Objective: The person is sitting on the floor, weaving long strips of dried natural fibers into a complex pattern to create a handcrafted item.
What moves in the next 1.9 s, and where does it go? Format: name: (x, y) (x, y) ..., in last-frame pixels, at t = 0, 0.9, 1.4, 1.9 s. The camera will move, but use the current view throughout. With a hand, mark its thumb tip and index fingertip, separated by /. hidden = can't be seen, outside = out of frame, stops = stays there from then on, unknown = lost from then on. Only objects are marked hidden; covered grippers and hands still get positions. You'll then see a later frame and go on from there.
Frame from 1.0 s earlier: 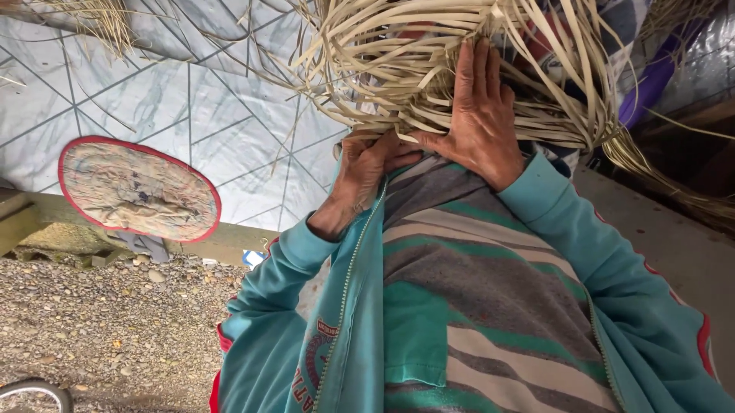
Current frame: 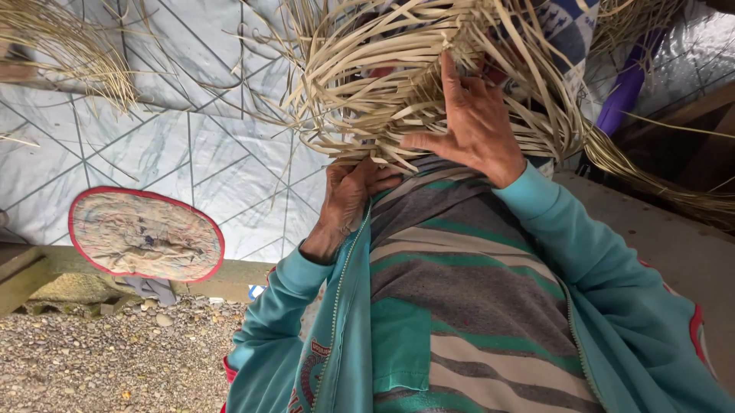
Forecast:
partly woven bundle of dried fiber strips: (436, 83) (451, 77) (453, 80) (448, 82)
right hand: (407, 146)/(444, 58) (464, 75)/(451, 43) (459, 73)/(449, 44) (445, 73)/outside

